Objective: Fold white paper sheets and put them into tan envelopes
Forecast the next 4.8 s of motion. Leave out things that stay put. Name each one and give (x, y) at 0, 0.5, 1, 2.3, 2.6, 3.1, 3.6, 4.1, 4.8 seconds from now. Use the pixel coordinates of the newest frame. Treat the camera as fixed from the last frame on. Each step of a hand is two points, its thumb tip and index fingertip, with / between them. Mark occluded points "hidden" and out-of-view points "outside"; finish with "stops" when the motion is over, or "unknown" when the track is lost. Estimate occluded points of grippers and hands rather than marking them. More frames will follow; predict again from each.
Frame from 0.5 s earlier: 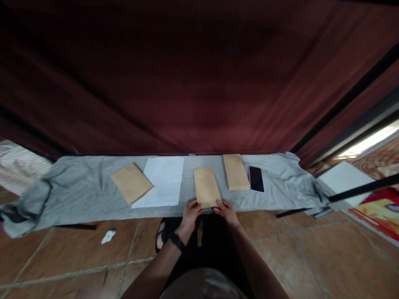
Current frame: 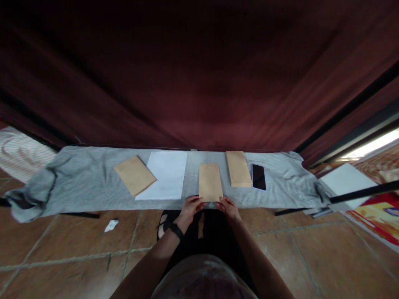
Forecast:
tan envelope: (210, 182) (209, 181) (209, 179) (210, 177) (208, 174) (202, 178) stops
left hand: (205, 198)/(201, 198) (206, 196)/(200, 196) (202, 193)/(200, 192) (203, 199)/(210, 196) (205, 193)/(208, 188) (211, 189)/(211, 195) (209, 209)/(210, 196) (207, 212)/(208, 197) (201, 214)/(199, 197)

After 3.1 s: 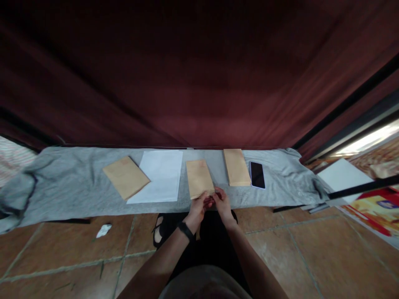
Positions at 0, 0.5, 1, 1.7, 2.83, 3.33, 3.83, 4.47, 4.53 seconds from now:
tan envelope: (199, 179) (200, 179) (200, 180) (199, 181) (200, 179) (217, 176) (219, 181) (223, 168) (226, 166)
left hand: (209, 190)/(209, 195) (207, 210)/(208, 197) (205, 213)/(206, 197) (199, 216)/(196, 198) (200, 197)/(199, 191) (208, 194)/(204, 191) (216, 195)/(212, 194) (222, 183)/(217, 181) (226, 180)/(220, 178)
right hand: (214, 193)/(213, 189) (214, 198)/(215, 192) (208, 208)/(205, 197) (211, 209)/(209, 198) (202, 205)/(202, 196) (218, 191)/(216, 198) (231, 192)/(231, 197) (250, 184)/(246, 183) (254, 181)/(250, 180)

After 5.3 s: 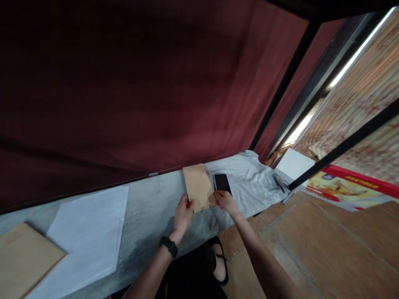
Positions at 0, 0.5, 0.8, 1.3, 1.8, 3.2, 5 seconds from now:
white paper sheet: (82, 239) (82, 239) (82, 239) (82, 239) (82, 239) (77, 247) (155, 230)
left hand: (193, 202)/(189, 197) (193, 206)/(195, 201) (193, 205)/(195, 201) (202, 197)/(200, 185) (193, 211)/(190, 195) (106, 280)/(98, 264) (125, 259)/(130, 240)
right hand: (215, 193)/(214, 201) (215, 197)/(211, 201) (215, 197)/(211, 199) (208, 215)/(204, 204) (210, 221)/(205, 209) (121, 252)/(113, 251) (187, 233)/(188, 231)

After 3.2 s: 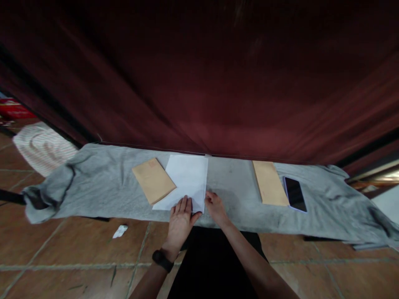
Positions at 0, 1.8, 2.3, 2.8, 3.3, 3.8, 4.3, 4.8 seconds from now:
white paper sheet: (185, 183) (234, 197) (237, 194) (237, 189) (238, 189) (236, 188) stops
left hand: (199, 212)/(193, 200) (211, 206)/(213, 195) (222, 204)/(222, 193) (220, 216)/(230, 205) (221, 201)/(221, 186) (241, 190)/(245, 182) (235, 174)/(237, 167) (232, 169)/(233, 161)
right hand: (207, 201)/(201, 197) (258, 213)/(256, 212) unknown

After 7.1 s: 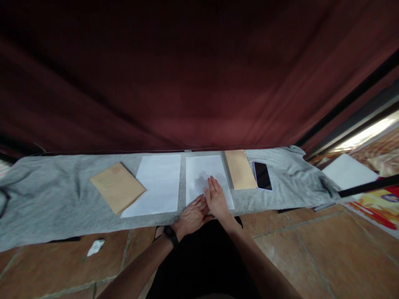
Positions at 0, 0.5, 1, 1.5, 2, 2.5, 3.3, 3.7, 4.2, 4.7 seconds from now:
left hand: (212, 219)/(215, 206) (212, 218)/(214, 206) (206, 214)/(202, 195) (214, 198)/(208, 183) (208, 199)/(200, 185) (208, 200)/(203, 185) (204, 197)/(200, 185) (206, 192)/(206, 180) (198, 186)/(192, 175) (206, 173)/(204, 164)
right hand: (206, 191)/(208, 180) (208, 191)/(211, 180) (217, 201)/(222, 187) (219, 202)/(224, 189) (219, 203)/(224, 189) (219, 203)/(225, 189) (221, 198)/(222, 187) (209, 191)/(210, 181) (214, 191)/(218, 177) (209, 191)/(211, 178)

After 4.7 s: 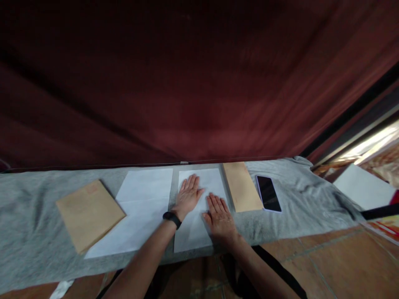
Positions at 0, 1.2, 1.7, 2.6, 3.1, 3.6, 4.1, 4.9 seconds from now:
left hand: (202, 190)/(200, 179) (194, 249)/(205, 230) (191, 249)/(206, 231) (181, 247)/(188, 241) (177, 244)/(182, 244) (177, 225)/(179, 227) (177, 203)/(176, 208) (175, 209)/(173, 217)
right hand: (205, 214)/(208, 198) (225, 231)/(219, 216) (225, 229)/(219, 216) (224, 237)/(216, 233) (226, 239)/(222, 238) (223, 216)/(227, 225) (220, 204)/(220, 211) (217, 202)/(219, 207)

